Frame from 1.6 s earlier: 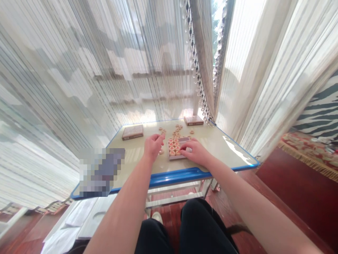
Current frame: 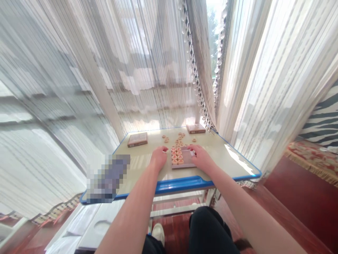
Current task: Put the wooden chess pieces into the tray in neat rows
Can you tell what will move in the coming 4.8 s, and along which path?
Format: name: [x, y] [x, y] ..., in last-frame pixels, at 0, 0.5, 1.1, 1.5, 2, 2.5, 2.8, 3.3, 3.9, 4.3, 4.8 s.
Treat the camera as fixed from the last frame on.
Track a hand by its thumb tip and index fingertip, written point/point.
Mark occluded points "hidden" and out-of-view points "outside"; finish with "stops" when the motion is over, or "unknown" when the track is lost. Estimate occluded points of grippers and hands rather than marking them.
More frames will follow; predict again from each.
left hand: [162, 154]/[168, 150] [165, 153]/[171, 152] [165, 154]/[170, 154] [165, 151]/[167, 150] [165, 154]/[168, 151] [163, 153]/[168, 150] [163, 153]/[168, 150] [163, 149]/[163, 146] [166, 138]/[167, 136] [167, 139]/[170, 139] [173, 144]/[175, 145]
right hand: [196, 157]/[187, 150] [196, 158]/[187, 157] [194, 154]/[190, 155] [195, 154]/[190, 153] [195, 154]/[191, 152] [194, 154]/[191, 151] [198, 150]/[194, 147] [189, 138]/[186, 135] [178, 137]/[174, 137] [179, 138]/[175, 138] [176, 143]/[172, 141]

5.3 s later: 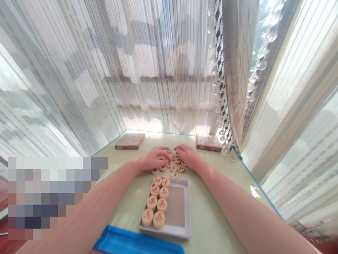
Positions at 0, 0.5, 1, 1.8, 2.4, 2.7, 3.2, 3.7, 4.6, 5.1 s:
bunch of wooden chess pieces: [173, 163] [163, 165] stops
round wooden chess piece, black character: hidden hidden hidden hidden [163, 152] [171, 156] [175, 161] [173, 182] [175, 179] [175, 178]
left hand: [166, 163]/[171, 161] [169, 165]/[172, 160] [170, 158]/[171, 159] [170, 162]/[172, 160] [169, 153]/[168, 150] [174, 156]/[175, 152] [176, 163]/[179, 161] [169, 151]/[167, 152] [167, 156]/[164, 160] [166, 157]/[161, 162]
right hand: [179, 149]/[174, 151] [190, 151]/[184, 149] [197, 152]/[192, 150] [184, 185]/[184, 185] [177, 177]/[177, 178] [179, 165]/[179, 160] [179, 168]/[177, 160] [176, 187]/[174, 182] [178, 183]/[176, 180] [178, 182]/[175, 176]

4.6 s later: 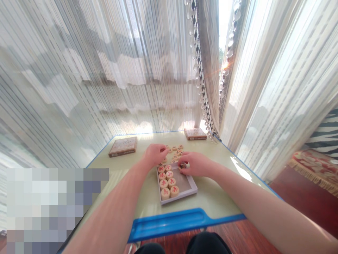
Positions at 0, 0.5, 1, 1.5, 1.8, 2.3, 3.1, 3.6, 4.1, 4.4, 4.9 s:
round wooden chess piece, black character: hidden hidden hidden hidden hidden [186, 147] [188, 152] [184, 173] [183, 174] [184, 173] [186, 169]
right hand: [183, 170]/[180, 168] [183, 169]/[179, 166] [184, 161]/[184, 164] [187, 161]/[188, 163] [186, 160]/[190, 163] [188, 154]/[185, 151] [188, 157]/[189, 154] [185, 179]/[181, 173] [183, 179]/[184, 175] [187, 177]/[181, 176] [187, 173]/[183, 173]

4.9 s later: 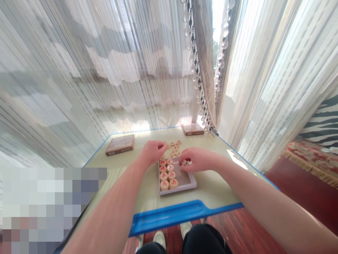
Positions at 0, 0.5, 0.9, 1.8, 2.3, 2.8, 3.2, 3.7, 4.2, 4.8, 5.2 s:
left hand: [164, 148]/[162, 153] [164, 147]/[161, 153] [165, 147]/[161, 153] [165, 148]/[162, 154] [163, 147]/[162, 150] [157, 149]/[162, 145] [153, 150]/[160, 146] [155, 151]/[163, 147] [164, 148]/[169, 146] stops
right hand: [185, 168]/[181, 168] [184, 163]/[180, 164] [185, 168]/[181, 167] [188, 170]/[181, 169] [186, 167]/[182, 167] [180, 156]/[177, 157] [180, 156]/[177, 158] [180, 157]/[177, 158] [179, 154]/[177, 157] stops

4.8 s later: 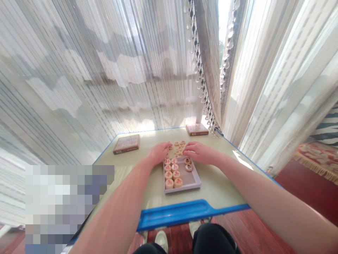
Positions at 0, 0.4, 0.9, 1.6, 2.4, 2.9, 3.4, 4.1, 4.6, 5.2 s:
left hand: [168, 147]/[172, 145] [167, 147]/[172, 147] [166, 150]/[174, 148] [169, 151]/[173, 149] [167, 145]/[168, 150] [156, 150]/[163, 144] [169, 150]/[173, 150] [161, 149]/[167, 145] [158, 150]/[165, 143] [160, 148]/[166, 143]
right hand: [184, 152]/[183, 156] [185, 153]/[183, 156] [185, 153]/[183, 156] [185, 153]/[184, 157] [185, 154]/[184, 157] [186, 154]/[184, 156] [186, 154]/[184, 156] [186, 154]/[184, 156] [187, 153]/[184, 154] [187, 147]/[183, 144]

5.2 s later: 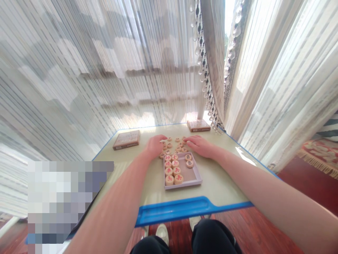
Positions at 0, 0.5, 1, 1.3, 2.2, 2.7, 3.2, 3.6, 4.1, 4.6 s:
round wooden chess piece, black character: [185, 139] [191, 143] [188, 153] [188, 153] stops
round wooden chess piece, black character: hidden hidden hidden hidden hidden hidden hidden hidden [168, 143] [177, 141]
left hand: [160, 144]/[166, 139] [164, 144]/[171, 141] [164, 144]/[170, 141] [164, 144]/[170, 142] [165, 144]/[170, 142] [164, 143]/[170, 141] [163, 145]/[168, 140] [170, 144]/[170, 144] [170, 146]/[170, 144] [175, 139]/[173, 139]
right hand: [187, 143]/[183, 140] [190, 145]/[188, 144] [188, 157]/[184, 154] [187, 158]/[184, 156] [190, 167]/[180, 159] [187, 164]/[180, 157] [185, 144]/[180, 145] [184, 144]/[180, 147] [185, 144]/[181, 147] [184, 146]/[180, 142]

